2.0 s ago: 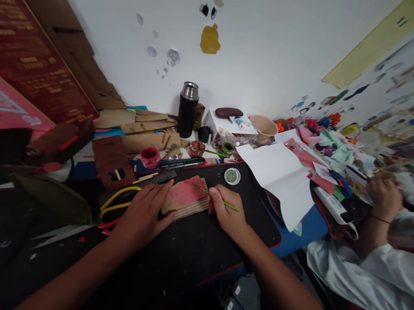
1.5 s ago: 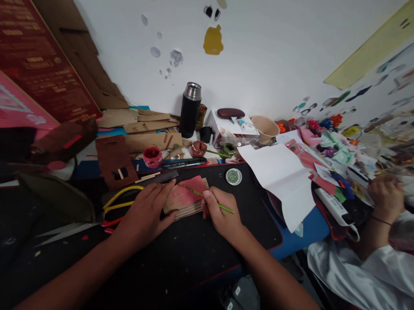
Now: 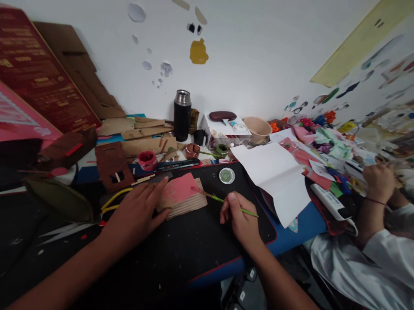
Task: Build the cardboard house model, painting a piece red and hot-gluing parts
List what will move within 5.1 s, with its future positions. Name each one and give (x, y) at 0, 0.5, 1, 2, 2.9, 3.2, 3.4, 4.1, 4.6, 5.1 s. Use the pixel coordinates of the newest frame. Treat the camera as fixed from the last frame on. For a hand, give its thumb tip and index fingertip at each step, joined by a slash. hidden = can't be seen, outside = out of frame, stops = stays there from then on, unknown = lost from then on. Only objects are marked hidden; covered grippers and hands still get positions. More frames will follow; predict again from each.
green-handled paintbrush: (224, 201) (228, 199) (241, 199) (245, 198) (238, 198) (229, 200) (225, 203) (211, 209) (210, 208) (211, 203)
red-painted cardboard piece: (177, 191) (177, 199) (184, 208) (187, 217) (186, 195) stops
left hand: (168, 206)/(168, 178) (177, 221)/(171, 190) (168, 220)/(192, 204) (181, 204)/(197, 206) (170, 214)/(174, 181) (169, 207)/(173, 179) stops
right hand: (229, 192)/(223, 212) (236, 189)/(229, 208) (249, 189)/(242, 206) (255, 188)/(248, 204) (247, 186)/(242, 203) (238, 189)/(233, 206) (234, 191)/(228, 209) (213, 201)/(209, 219) (212, 201)/(209, 218) (210, 200)/(207, 216)

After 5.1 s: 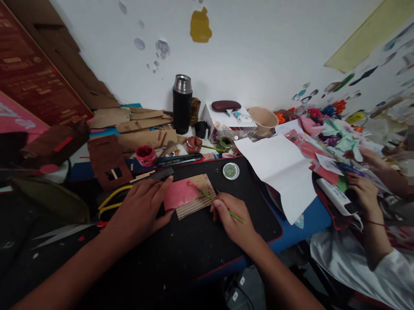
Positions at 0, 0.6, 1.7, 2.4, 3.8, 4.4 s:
green-handled paintbrush: (215, 202) (219, 198) (212, 200) (213, 201) (226, 198) (228, 196)
right hand: (215, 199)/(211, 215) (216, 192)/(213, 209) (210, 196)/(208, 212) (212, 196)/(211, 213) (226, 192)/(222, 208) (227, 189)/(223, 206)

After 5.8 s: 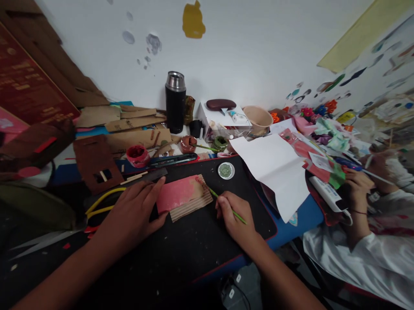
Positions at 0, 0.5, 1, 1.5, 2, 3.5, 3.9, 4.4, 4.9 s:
green-handled paintbrush: (221, 201) (221, 202) (218, 201) (211, 204) (200, 208) (215, 210) (222, 208) (225, 208) (222, 204)
right hand: (217, 198)/(214, 214) (217, 200)/(215, 214) (214, 201)/(212, 217) (207, 203)/(206, 219) (197, 208)/(196, 223) (212, 209)/(210, 226) (219, 207)/(216, 224) (224, 205)/(221, 224) (220, 199)/(217, 216)

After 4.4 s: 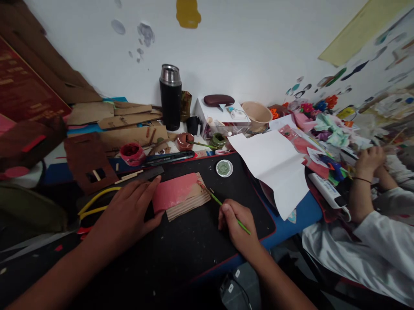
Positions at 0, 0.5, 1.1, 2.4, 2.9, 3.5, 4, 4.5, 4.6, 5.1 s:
green-handled paintbrush: (223, 207) (220, 203) (228, 216) (214, 224) (213, 220) (208, 223) (207, 222) (215, 217) (220, 213) (211, 214)
right hand: (222, 203)/(219, 223) (218, 198)/(215, 215) (227, 212)/(225, 233) (213, 223)/(211, 243) (212, 218)/(211, 238) (206, 220)/(206, 240) (206, 218)/(207, 237) (214, 212)/(212, 233) (218, 209)/(216, 230) (209, 213)/(208, 230)

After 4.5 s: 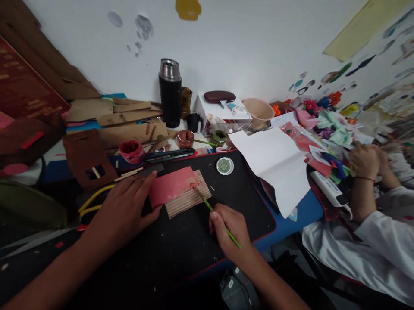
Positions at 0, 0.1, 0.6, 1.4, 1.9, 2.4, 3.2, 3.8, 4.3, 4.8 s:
green-handled paintbrush: (215, 214) (220, 211) (211, 212) (208, 207) (210, 205) (216, 209) (214, 198) (215, 201) (213, 201) (207, 209)
right hand: (214, 210)/(212, 231) (218, 207)/(216, 227) (209, 211)/(208, 228) (205, 204)/(204, 223) (209, 203)/(208, 223) (214, 203)/(212, 224) (213, 196)/(211, 216) (214, 197)/(212, 217) (212, 198)/(210, 218) (205, 206)/(206, 228)

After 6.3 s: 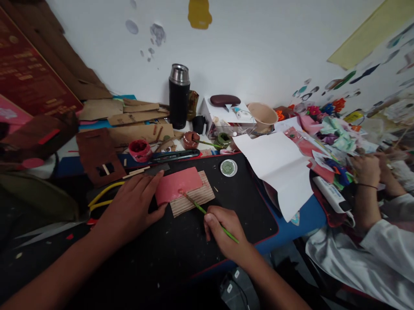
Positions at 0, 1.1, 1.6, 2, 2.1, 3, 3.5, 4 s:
green-handled paintbrush: (208, 215) (210, 199) (217, 211) (211, 219) (208, 220) (229, 208) (225, 210) (231, 207)
right hand: (207, 212)/(208, 235) (206, 195)/(204, 214) (216, 207)/(214, 228) (209, 218)/(209, 240) (209, 218)/(208, 241) (230, 201)/(226, 221) (228, 202)/(223, 223) (234, 198)/(228, 219)

